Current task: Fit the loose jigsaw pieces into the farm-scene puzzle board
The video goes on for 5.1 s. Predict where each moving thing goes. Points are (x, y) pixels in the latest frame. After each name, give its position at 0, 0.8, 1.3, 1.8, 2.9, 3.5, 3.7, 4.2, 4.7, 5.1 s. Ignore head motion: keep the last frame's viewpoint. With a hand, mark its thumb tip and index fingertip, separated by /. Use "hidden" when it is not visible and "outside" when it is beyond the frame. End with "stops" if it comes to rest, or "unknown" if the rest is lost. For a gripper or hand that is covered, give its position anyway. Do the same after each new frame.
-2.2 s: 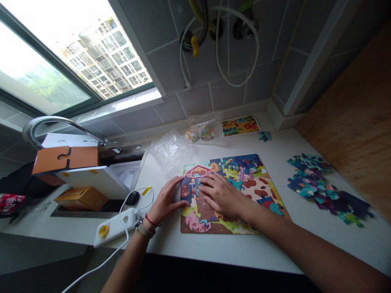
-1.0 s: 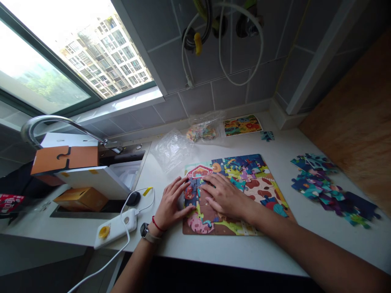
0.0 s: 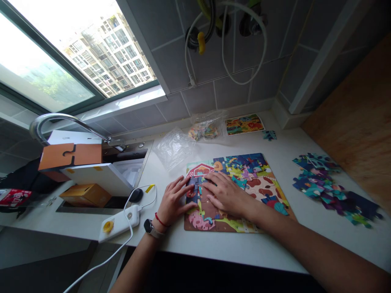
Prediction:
left hand: (196, 205)/(194, 186) (197, 206)/(194, 187) (197, 205)/(195, 185) (196, 200)/(196, 187) (172, 187)/(180, 180) (182, 188)/(187, 180) (185, 188)/(187, 181) (182, 189)/(188, 185) (178, 188)/(183, 180) (182, 188)/(185, 181)
right hand: (207, 195)/(201, 186) (207, 195)/(202, 186) (208, 195)/(202, 187) (207, 195)/(202, 187) (205, 195)/(201, 185) (204, 194)/(199, 185) (204, 194)/(199, 185) (204, 195)/(198, 185) (212, 178)/(202, 172) (214, 176)/(207, 174)

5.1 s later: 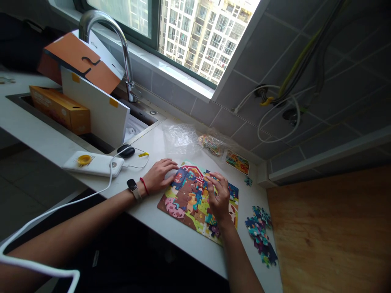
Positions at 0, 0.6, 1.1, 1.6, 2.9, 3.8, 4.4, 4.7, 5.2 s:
orange jigsaw piece: (208, 177) hidden hidden hidden (256, 192) stops
blue and orange striped jigsaw piece: hidden hidden hidden hidden (194, 207) (197, 199) (206, 169) (205, 162) (200, 163)
left hand: (174, 174)/(179, 171) (178, 189)/(184, 180) (179, 183)/(184, 172) (179, 182)/(181, 176) (176, 190)/(183, 182) (190, 202)/(197, 191) (202, 173)/(205, 163) (200, 167)/(201, 156) (196, 168)/(198, 160)
right hand: (211, 183)/(205, 178) (265, 190)/(258, 184) (266, 224)/(261, 206) (262, 222)/(259, 207) (212, 194)/(211, 184) (233, 212)/(227, 207) (193, 213)/(203, 192) (215, 201)/(213, 189) (206, 189)/(204, 177)

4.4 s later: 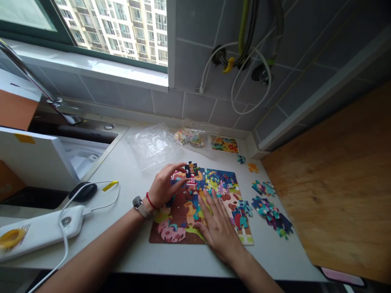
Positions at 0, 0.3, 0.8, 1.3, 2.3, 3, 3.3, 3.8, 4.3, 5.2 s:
blue and orange striped jigsaw piece: (191, 170) (187, 163) (184, 165) (178, 164) stops
left hand: (188, 177)/(187, 164) (183, 172)/(180, 159) (181, 172)/(180, 162) (177, 170)/(174, 162) (180, 176)/(187, 169) (184, 182)/(189, 176) (184, 182)/(189, 178) (184, 182)/(189, 178) (186, 188)/(189, 178) (189, 191)/(190, 180)
right hand: (196, 223)/(198, 197) (214, 200)/(208, 188) (201, 189)/(195, 177) (201, 187)/(193, 177) (195, 190)/(188, 185) (194, 191)/(187, 188) (194, 191)/(188, 189) (194, 191)/(188, 189) (194, 192)/(189, 189) (196, 190)/(192, 186)

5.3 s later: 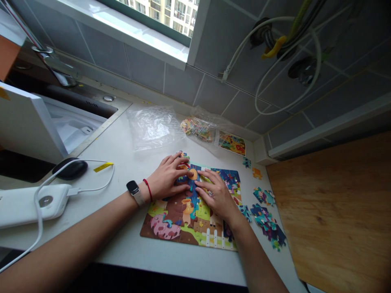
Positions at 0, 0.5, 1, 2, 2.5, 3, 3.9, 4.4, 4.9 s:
left hand: (189, 186)/(192, 176) (182, 164)/(186, 163) (187, 171)/(190, 170) (202, 188)/(205, 178) (185, 206)/(198, 173) (185, 203)/(197, 172) (193, 199)/(201, 174) stops
right hand: (197, 187)/(192, 183) (208, 182)/(202, 183) (226, 178)/(229, 165) (219, 182)/(220, 169) (217, 188)/(217, 173) (223, 180)/(220, 171) (218, 182)/(215, 175) (214, 179)/(210, 172) (212, 179)/(208, 176)

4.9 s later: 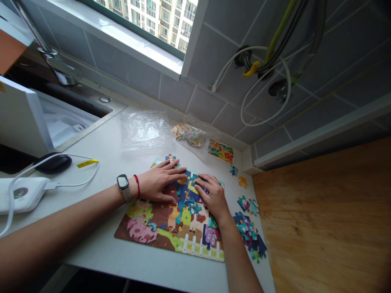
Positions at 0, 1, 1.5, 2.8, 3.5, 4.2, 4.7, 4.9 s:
left hand: (176, 203)/(187, 178) (175, 203)/(188, 172) (176, 204)/(189, 173) (174, 203)/(185, 179) (179, 199)/(186, 184) (196, 200)/(202, 189) (201, 194)/(204, 188) (200, 194)/(204, 188)
right hand: (197, 184)/(192, 181) (197, 185)/(193, 184) (197, 185)/(193, 183) (197, 185)/(193, 182) (230, 178)/(224, 178) (207, 193)/(204, 187) (225, 188)/(222, 190) (219, 193)/(217, 187)

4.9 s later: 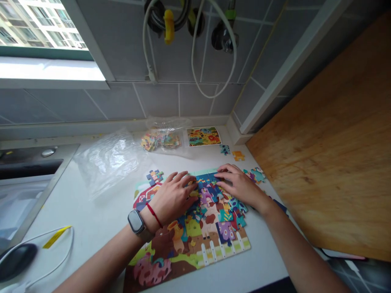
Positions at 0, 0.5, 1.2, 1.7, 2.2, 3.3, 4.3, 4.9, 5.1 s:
navy jigsaw piece with yellow edge: hidden hidden hidden hidden hidden (192, 210) (243, 156) (237, 158) (235, 159)
dark blue jigsaw piece: hidden hidden hidden hidden hidden hidden (195, 206) (200, 208) (203, 202)
left hand: (197, 197)/(199, 186) (197, 192)/(200, 182) (200, 196)/(203, 182) (198, 192)/(201, 183) (192, 182)/(196, 175) (162, 209)/(171, 205) (190, 219)/(199, 206) (201, 215)/(210, 200) (205, 211)/(211, 196)
right hand: (218, 182)/(213, 177) (219, 177)/(212, 172) (217, 179)/(210, 174) (218, 178)/(212, 172) (218, 182)/(216, 175) (198, 208)/(198, 203) (247, 156)/(244, 147) (243, 160)/(238, 152) (242, 160)/(237, 152)

